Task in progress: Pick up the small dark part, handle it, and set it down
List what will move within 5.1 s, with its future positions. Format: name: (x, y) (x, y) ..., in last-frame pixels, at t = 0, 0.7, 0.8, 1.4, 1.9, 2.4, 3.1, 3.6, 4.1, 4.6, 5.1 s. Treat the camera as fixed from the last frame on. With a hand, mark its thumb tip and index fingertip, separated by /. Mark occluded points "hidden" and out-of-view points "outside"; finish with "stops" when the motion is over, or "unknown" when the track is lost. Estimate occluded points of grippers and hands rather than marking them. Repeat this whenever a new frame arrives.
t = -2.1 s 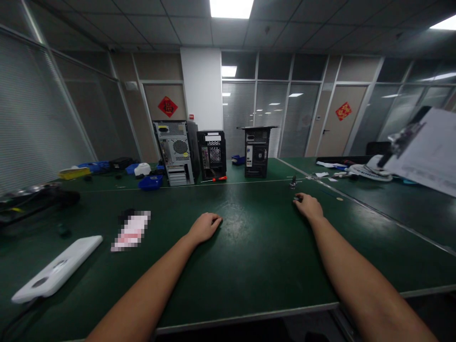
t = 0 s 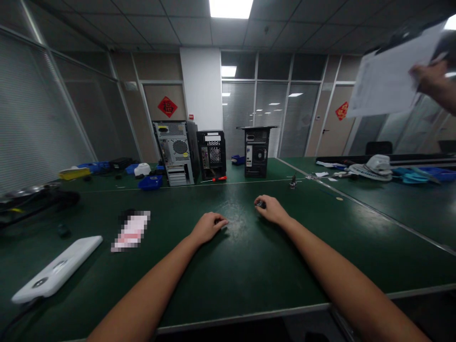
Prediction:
small dark part: (261, 203) (301, 197) (302, 197) (300, 198) (299, 199) (302, 198) (299, 198) (236, 218) (236, 218) (238, 225) (238, 223)
left hand: (228, 221)/(228, 224) (221, 221)/(222, 222) (222, 221)/(222, 222) (221, 221)/(222, 222) (221, 221)/(222, 223) (221, 222)/(222, 223) (223, 222)/(223, 224) (232, 223)/(231, 226) (231, 223)/(229, 228) (234, 231)/(230, 233) (233, 228)/(230, 232)
right hand: (258, 208)/(255, 205) (300, 199)/(301, 197) (302, 198)/(302, 196) (301, 196)/(301, 193) (300, 196)/(300, 194) (300, 196)/(301, 197) (295, 200)/(297, 195) (239, 223)/(231, 209) (236, 221)/(228, 212) (235, 230)/(226, 225) (236, 230)/(231, 225)

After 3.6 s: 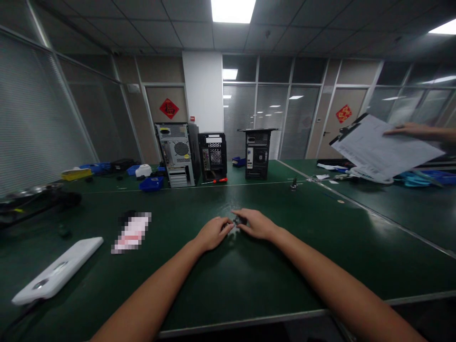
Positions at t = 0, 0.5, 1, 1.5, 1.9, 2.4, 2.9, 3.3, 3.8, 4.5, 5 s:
small dark part: (237, 220) (237, 221) (239, 227) (239, 226) (241, 221) (299, 199) (302, 198) (305, 199) (303, 201) (303, 203) (264, 207)
left hand: (233, 225)/(232, 228) (232, 225)/(229, 230) (235, 233)/(231, 236) (234, 230)/(230, 234) (233, 229)/(234, 231) (223, 221)/(225, 223) (221, 221)/(222, 222) (221, 221)/(221, 222) (220, 222)/(222, 222) (220, 222)/(222, 222) (229, 224)/(229, 226)
right hand: (240, 226)/(232, 211) (237, 224)/(229, 214) (236, 233)/(227, 227) (237, 233)/(232, 227) (240, 226)/(235, 221) (297, 202)/(296, 200) (301, 199)/(300, 196) (304, 200)/(303, 198) (303, 201)/(303, 200) (298, 202)/(302, 200) (261, 210)/(257, 200)

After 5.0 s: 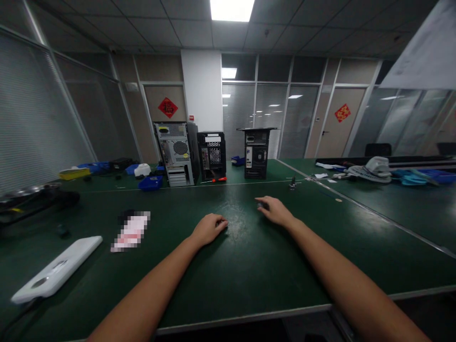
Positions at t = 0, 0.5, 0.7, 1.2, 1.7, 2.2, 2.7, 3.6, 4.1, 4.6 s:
small dark part: (262, 206) (235, 222) (237, 222) (236, 224) (262, 204) (302, 198) (303, 203) stops
right hand: (260, 209)/(255, 199) (235, 229)/(227, 214) (236, 226)/(228, 216) (234, 229)/(230, 225) (260, 207)/(258, 205) (300, 199)/(302, 199) (310, 190)/(310, 193) (304, 199)/(305, 196) (303, 198)/(304, 198) (301, 198)/(303, 199)

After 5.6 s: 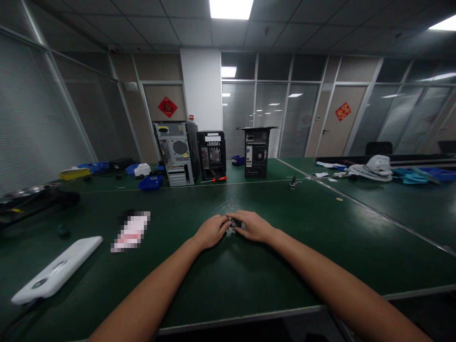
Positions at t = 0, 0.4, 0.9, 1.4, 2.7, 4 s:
small dark part: (236, 223) (236, 219) (238, 222) (239, 223) (302, 201) (301, 201)
right hand: (235, 230)/(226, 215) (237, 223)/(229, 215) (234, 230)/(231, 224) (235, 228)/(232, 224) (307, 193)/(306, 191) (300, 197)/(300, 196)

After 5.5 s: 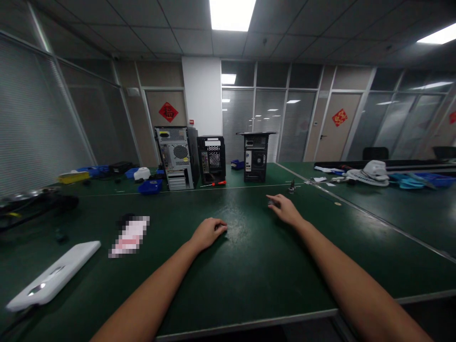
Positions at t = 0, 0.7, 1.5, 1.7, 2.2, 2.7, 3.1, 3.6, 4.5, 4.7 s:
small dark part: (272, 203) (237, 221) (244, 221) (270, 206) (305, 204) (308, 204) stops
right hand: (270, 207)/(266, 196) (237, 226)/(231, 217) (243, 225)/(238, 220) (269, 209)/(265, 205) (304, 205)/(302, 203) (310, 195)/(308, 192) (309, 201)/(308, 199) stops

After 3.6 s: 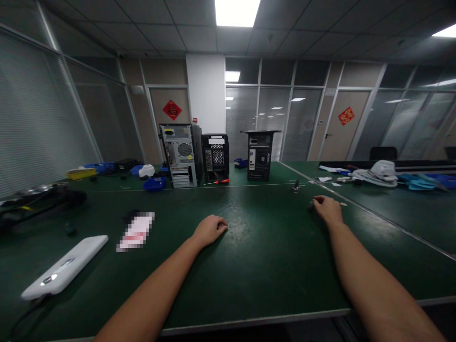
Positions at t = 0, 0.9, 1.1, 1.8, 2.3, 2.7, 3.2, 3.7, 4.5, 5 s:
small dark part: (313, 204) (314, 204) (315, 204) (313, 204) (314, 204) (312, 203) (314, 204) (312, 203) (240, 226) (245, 219)
right hand: (314, 201)/(314, 199) (314, 202)/(313, 202) (314, 202)/(314, 201) (314, 200)/(313, 197) (315, 201)/(312, 197) (313, 201)/(311, 198) (309, 201)/(312, 203) (309, 207)/(311, 199) (241, 232)/(234, 224) (245, 227)/(237, 214)

